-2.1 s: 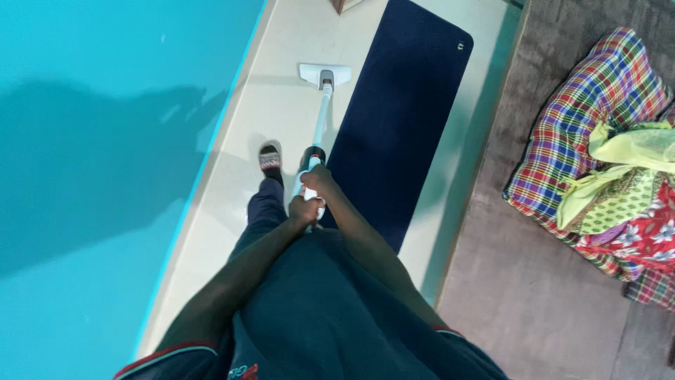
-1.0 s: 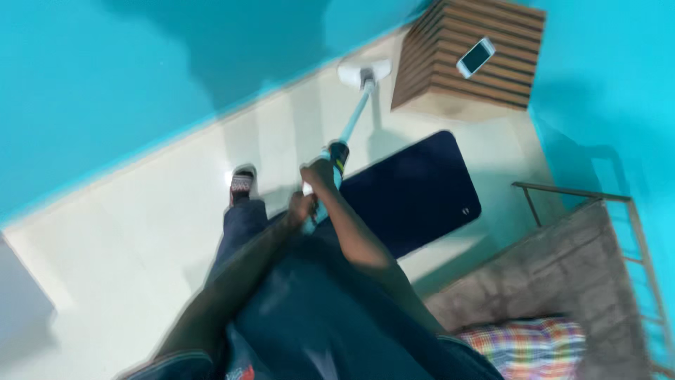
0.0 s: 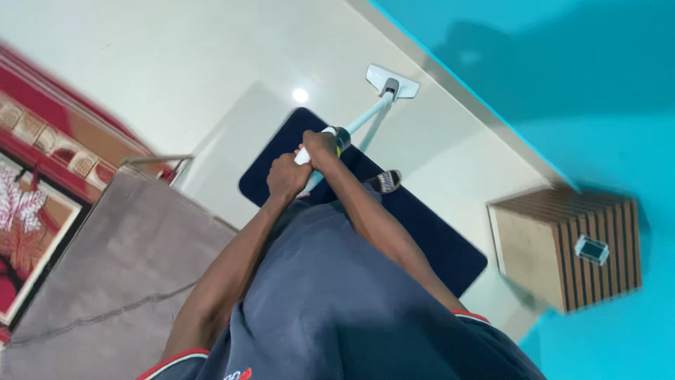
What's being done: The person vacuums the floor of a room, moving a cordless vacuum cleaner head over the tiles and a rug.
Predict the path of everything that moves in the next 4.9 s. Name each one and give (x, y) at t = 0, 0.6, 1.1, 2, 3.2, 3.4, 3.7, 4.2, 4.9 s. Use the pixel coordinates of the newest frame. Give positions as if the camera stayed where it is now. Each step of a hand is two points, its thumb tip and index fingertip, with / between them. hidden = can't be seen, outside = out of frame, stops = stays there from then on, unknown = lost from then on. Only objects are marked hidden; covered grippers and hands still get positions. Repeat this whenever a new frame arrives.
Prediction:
white stick vacuum cleaner: (341, 136) (235, 96) (154, 37) outside outside outside outside outside outside
left hand: (313, 165)/(305, 171) (234, 134)/(237, 144) (179, 69)/(190, 74) outside outside outside outside outside outside
right hand: (306, 138)/(307, 142) (220, 125)/(229, 123) (165, 77)/(170, 78) outside outside outside outside outside outside

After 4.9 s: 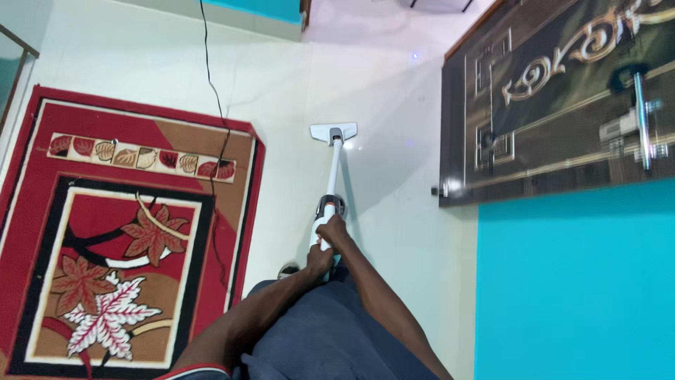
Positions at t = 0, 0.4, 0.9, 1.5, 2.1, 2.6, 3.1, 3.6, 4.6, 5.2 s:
white stick vacuum cleaner: (330, 204) (334, 129) (309, 61) (265, 23) (305, 31) (340, 48) (350, 61) (384, 105) (418, 55) (413, 10)
left hand: (335, 244)/(330, 247) (336, 157)/(340, 164) (321, 87)/(327, 97) (301, 37)/(304, 47) (354, 44)/(356, 56) (380, 67)/(375, 80) (392, 85)/(388, 97) (435, 121)/(424, 133) (459, 93)/(444, 97) (437, 36)/(442, 44)
right hand: (319, 227)/(326, 224) (313, 155)/(318, 150) (300, 102)/(303, 94) (277, 43)/(280, 40) (328, 42)/(333, 47) (359, 56)/(364, 62) (365, 76)/(368, 81) (401, 119)/(402, 122) (431, 66)/(431, 74) (420, 28)/(418, 25)

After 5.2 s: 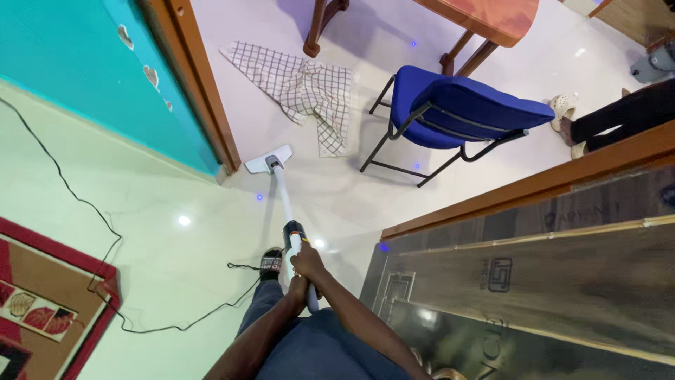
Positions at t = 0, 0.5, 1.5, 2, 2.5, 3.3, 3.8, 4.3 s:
white stick vacuum cleaner: (293, 230) (282, 192) (283, 279) (191, 367) outside outside outside outside
left hand: (313, 269)/(319, 277) (309, 226)/(313, 235) (294, 331)/(297, 336) outside outside outside outside outside
right hand: (293, 257)/(298, 246) (288, 214)/(293, 210) (266, 308)/(270, 305) outside outside outside outside outside

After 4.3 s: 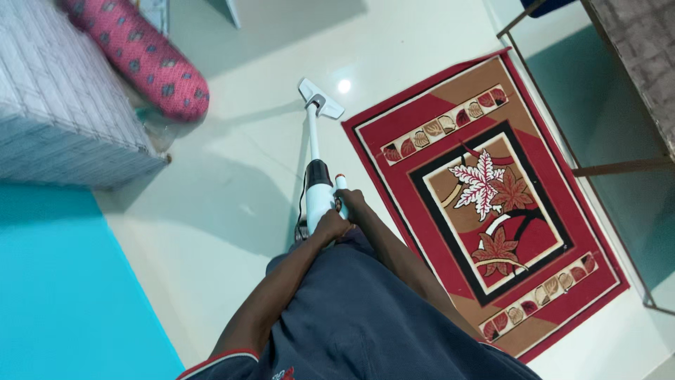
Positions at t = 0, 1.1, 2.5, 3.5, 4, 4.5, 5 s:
white stick vacuum cleaner: (317, 171) outside outside outside outside outside outside
left hand: (354, 226)/(343, 229) (420, 14)/(413, 16) outside outside outside outside outside
right hand: (334, 195)/(336, 199) outside outside outside outside outside outside

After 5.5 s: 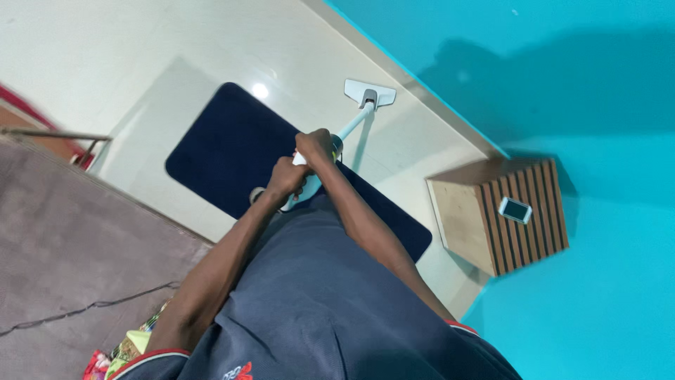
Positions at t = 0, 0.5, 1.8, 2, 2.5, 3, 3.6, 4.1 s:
white stick vacuum cleaner: (333, 145) (213, 114) outside outside outside outside outside outside
left hand: (312, 168)/(309, 179) (226, 147)/(230, 155) outside outside outside outside outside outside
right hand: (302, 140)/(300, 147) (211, 128)/(217, 127) outside outside outside outside outside outside

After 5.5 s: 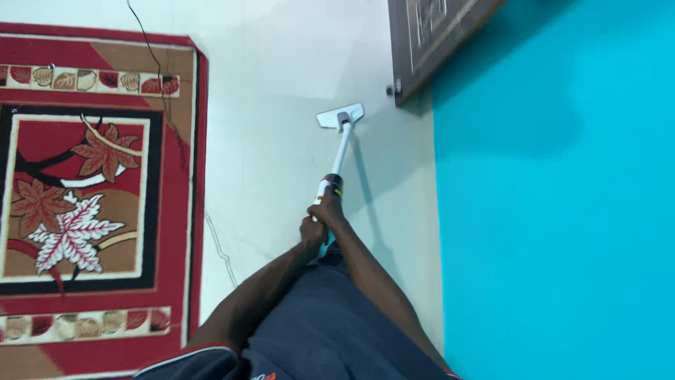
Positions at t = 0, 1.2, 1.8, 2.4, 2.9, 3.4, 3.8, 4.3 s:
white stick vacuum cleaner: (332, 183) outside outside outside outside outside outside outside
left hand: (325, 216)/(321, 223) outside/(256, 13) outside outside outside outside outside outside
right hand: (309, 210)/(327, 185) outside outside outside outside outside outside outside

